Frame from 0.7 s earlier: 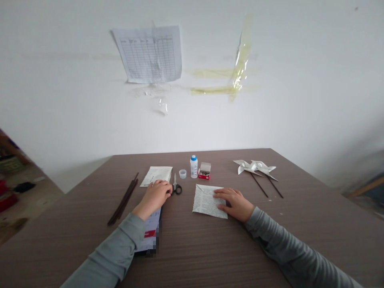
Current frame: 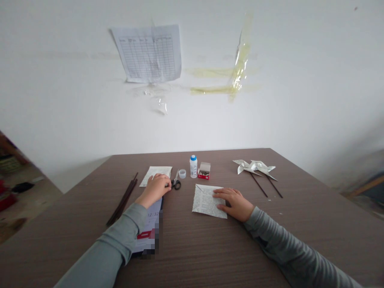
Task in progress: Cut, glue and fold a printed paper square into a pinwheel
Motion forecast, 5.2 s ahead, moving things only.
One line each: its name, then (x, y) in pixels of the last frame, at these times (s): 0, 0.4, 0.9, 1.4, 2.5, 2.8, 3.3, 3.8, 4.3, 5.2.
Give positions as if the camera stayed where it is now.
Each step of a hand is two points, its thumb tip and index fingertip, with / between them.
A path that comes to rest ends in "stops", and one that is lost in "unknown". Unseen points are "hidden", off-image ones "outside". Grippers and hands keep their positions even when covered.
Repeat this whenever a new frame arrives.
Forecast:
printed paper square: (210, 201) (210, 201) (205, 203) (204, 202) (195, 201) (195, 201) (195, 201) (200, 202) (203, 203) (206, 202)
glue bottle with blue top: (193, 166) (193, 166) (193, 166) (193, 166) (193, 166) (192, 166) (192, 165) (212, 167) (217, 180) (215, 185)
right hand: (216, 207)/(210, 198) (216, 207)/(209, 198) (211, 214)/(204, 203) (212, 215)/(201, 198) (204, 173)/(189, 168) (203, 174)/(186, 167) (204, 172)/(186, 165) (216, 171)/(204, 162) (215, 183)/(210, 171) (206, 192)/(209, 190)

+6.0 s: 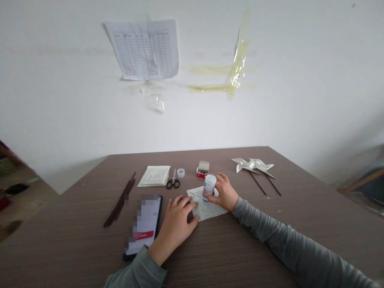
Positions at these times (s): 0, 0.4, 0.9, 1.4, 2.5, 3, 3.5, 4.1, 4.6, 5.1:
glue bottle with blue top: (209, 187) (209, 187) (209, 186) (209, 186) (216, 179) (219, 179) (219, 177) stops
left hand: (194, 216)/(198, 205) (194, 216)/(199, 206) (194, 216)/(198, 205) (194, 216)/(198, 205) (194, 216)/(198, 206) (187, 213)/(195, 206) (184, 209)/(190, 203) (182, 209)/(189, 202) (186, 212)/(193, 202) (186, 214)/(193, 205)
right hand: (203, 196)/(208, 196) (203, 195)/(208, 195) (203, 194)/(209, 195) (203, 194)/(209, 195) (206, 185)/(210, 184) (212, 182)/(210, 171) unknown

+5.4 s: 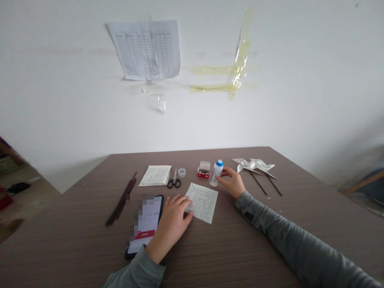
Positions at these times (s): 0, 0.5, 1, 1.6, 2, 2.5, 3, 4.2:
glue bottle with blue top: (217, 173) (198, 163) (191, 164) stops
right hand: (214, 177)/(216, 171) (195, 168)/(196, 164) (190, 169)/(188, 164) (191, 170)/(188, 164) (198, 173)/(195, 167) (209, 204)/(206, 204) (208, 219)/(207, 208) (206, 218)/(204, 209)

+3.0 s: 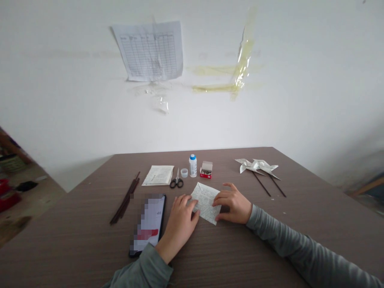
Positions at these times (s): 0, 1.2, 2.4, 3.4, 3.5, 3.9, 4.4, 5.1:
left hand: (193, 210)/(198, 203) (192, 209)/(199, 202) (196, 212)/(202, 200) (197, 212)/(207, 203) (197, 212)/(207, 203) (198, 212)/(207, 202) (198, 212)/(207, 199) (199, 212)/(208, 204)
right hand: (212, 220)/(211, 209) (210, 219)/(208, 210) (213, 204)/(209, 204) (213, 203)/(210, 206) (212, 202)/(209, 206) (212, 205)/(208, 206) stops

